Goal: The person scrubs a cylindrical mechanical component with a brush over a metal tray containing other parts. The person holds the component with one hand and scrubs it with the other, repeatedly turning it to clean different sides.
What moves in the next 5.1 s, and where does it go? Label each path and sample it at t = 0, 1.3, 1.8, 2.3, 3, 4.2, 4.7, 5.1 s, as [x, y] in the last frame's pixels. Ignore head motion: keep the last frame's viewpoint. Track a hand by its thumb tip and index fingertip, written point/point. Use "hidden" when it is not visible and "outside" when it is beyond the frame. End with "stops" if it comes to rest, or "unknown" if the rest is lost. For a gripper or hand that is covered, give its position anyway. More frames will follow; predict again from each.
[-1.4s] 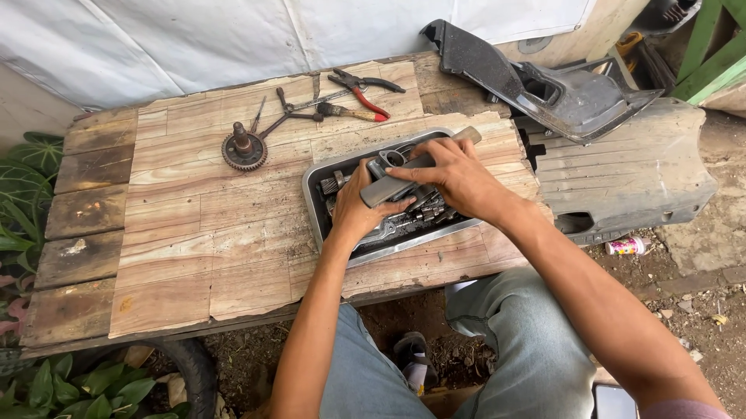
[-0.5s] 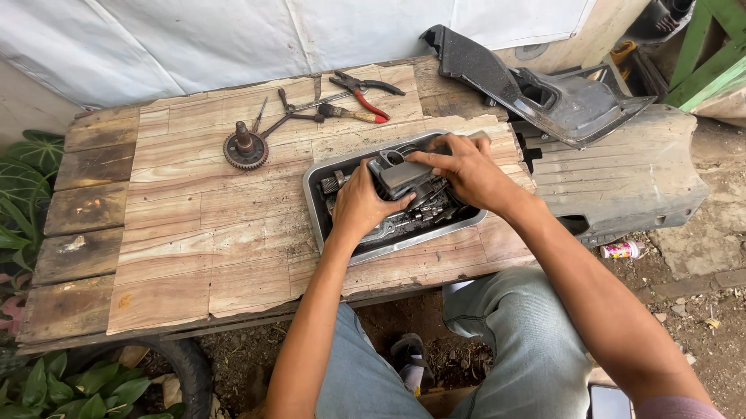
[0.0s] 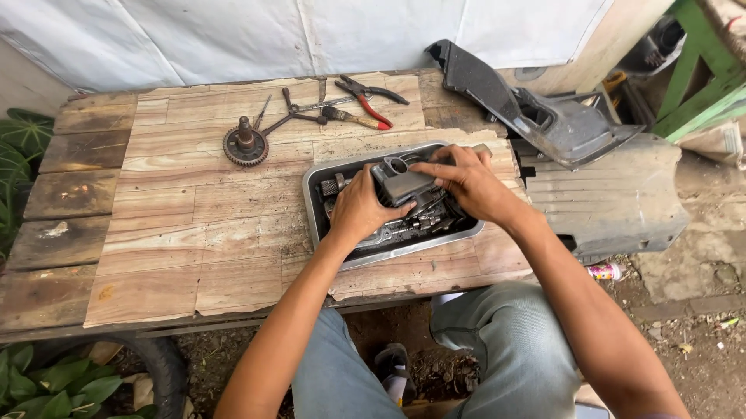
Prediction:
right hand: [436, 182]/[413, 169] [433, 181]/[410, 167] [422, 188]/[396, 177] [442, 172]/[418, 164] [443, 172]/[416, 160] [447, 175]/[424, 160] [433, 177]/[411, 166] [439, 177]/[414, 166]

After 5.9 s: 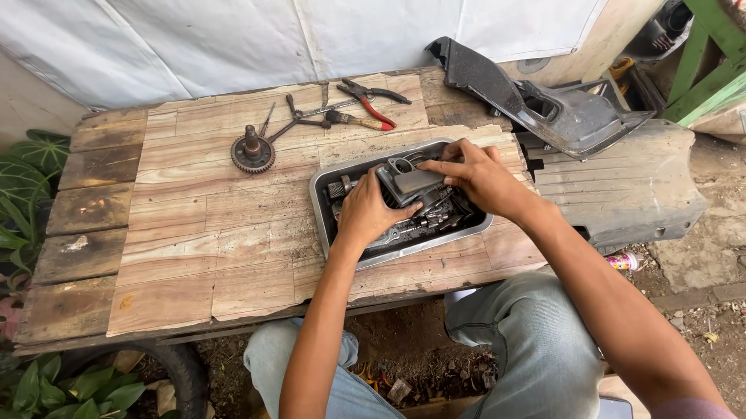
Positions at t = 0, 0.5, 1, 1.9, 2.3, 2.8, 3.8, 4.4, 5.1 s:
flat gray abrasive bar: [445, 170] [444, 169] [433, 174] [436, 171] [448, 170] [441, 168] [448, 170] [430, 176] [432, 172]
right hand: [445, 182]/[423, 165] [442, 183]/[422, 166] [435, 186]/[410, 175] [436, 185]/[411, 170] [451, 182]/[429, 166] [442, 181]/[418, 167] [448, 180]/[426, 166] [431, 188]/[403, 180] [431, 187]/[406, 175]

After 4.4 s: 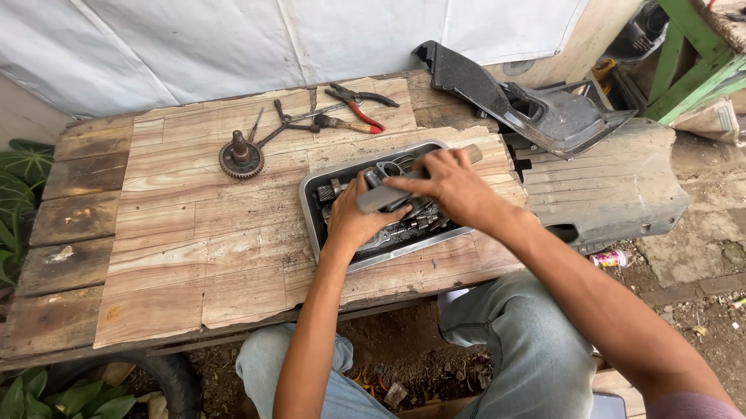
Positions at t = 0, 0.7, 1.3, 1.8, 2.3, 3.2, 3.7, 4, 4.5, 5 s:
right hand: [419, 190]/[392, 182] [419, 189]/[395, 177] [431, 187]/[406, 170] [430, 185]/[403, 171] [424, 188]/[400, 173] [433, 182]/[407, 171] [432, 183]/[405, 174] [408, 190]/[385, 184] [421, 191]/[390, 189] [426, 186]/[395, 188]

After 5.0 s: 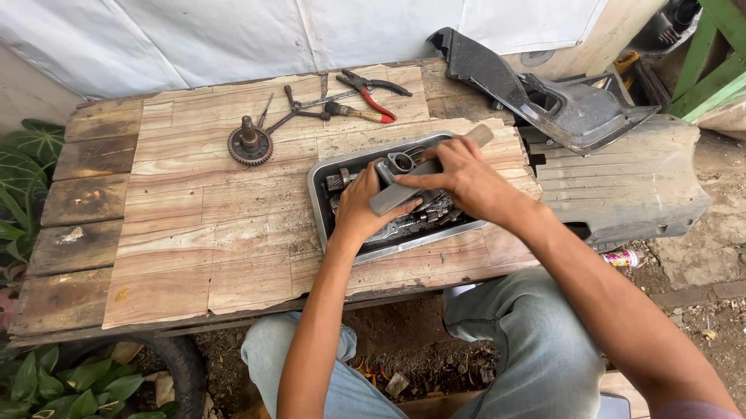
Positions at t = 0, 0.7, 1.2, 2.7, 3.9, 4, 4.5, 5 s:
flat gray abrasive bar: [429, 170] [445, 162] [434, 168] [435, 167] [445, 166] [452, 163] [447, 165] [446, 167]
right hand: [437, 180]/[406, 181] [449, 172]/[423, 164] [438, 178]/[413, 168] [433, 180]/[402, 172] [447, 176]/[421, 164] [457, 173]/[430, 160] [455, 175]/[425, 164] [451, 178]/[421, 165]

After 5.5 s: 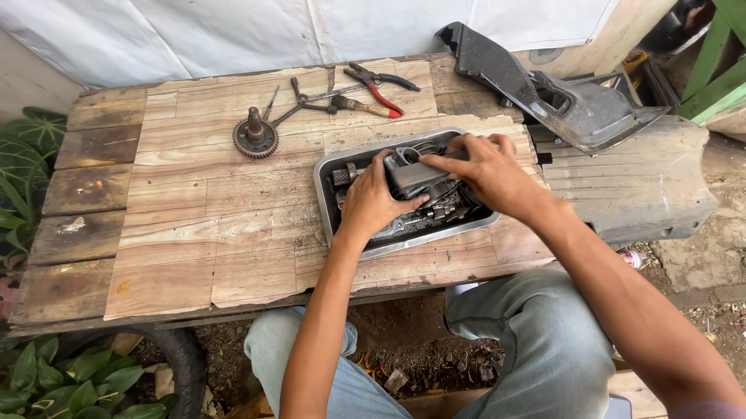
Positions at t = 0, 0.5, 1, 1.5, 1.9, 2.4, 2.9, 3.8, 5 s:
flat gray abrasive bar: [449, 164] [455, 159] [442, 167] [437, 167] [457, 139] [450, 157] [441, 171] [436, 186] [435, 180]
right hand: [453, 175]/[426, 160] [454, 171]/[429, 157] [441, 179]/[415, 165] [440, 177]/[410, 168] [460, 161]/[448, 125] [451, 173]/[442, 143] [433, 186]/[421, 160] [423, 194]/[414, 170] [423, 188]/[413, 161]

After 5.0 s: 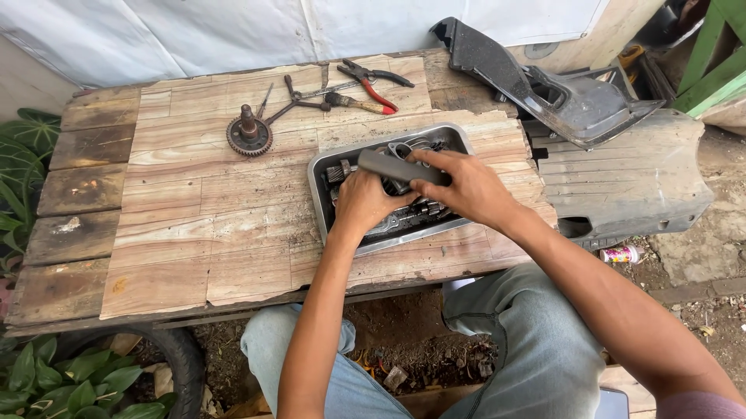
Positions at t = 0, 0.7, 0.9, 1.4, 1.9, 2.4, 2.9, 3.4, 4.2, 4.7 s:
flat gray abrasive bar: [429, 178] [436, 175] [437, 176] [449, 175] [448, 182] [441, 178] [433, 173] [421, 179] [404, 169] [406, 175]
right hand: [417, 186]/[407, 159] [426, 187]/[415, 154] [425, 185]/[413, 155] [441, 189]/[430, 154] [437, 195]/[425, 165] [428, 188]/[417, 159] [422, 186]/[412, 152] [407, 187]/[397, 154] [395, 176]/[393, 147] [396, 179]/[393, 151]

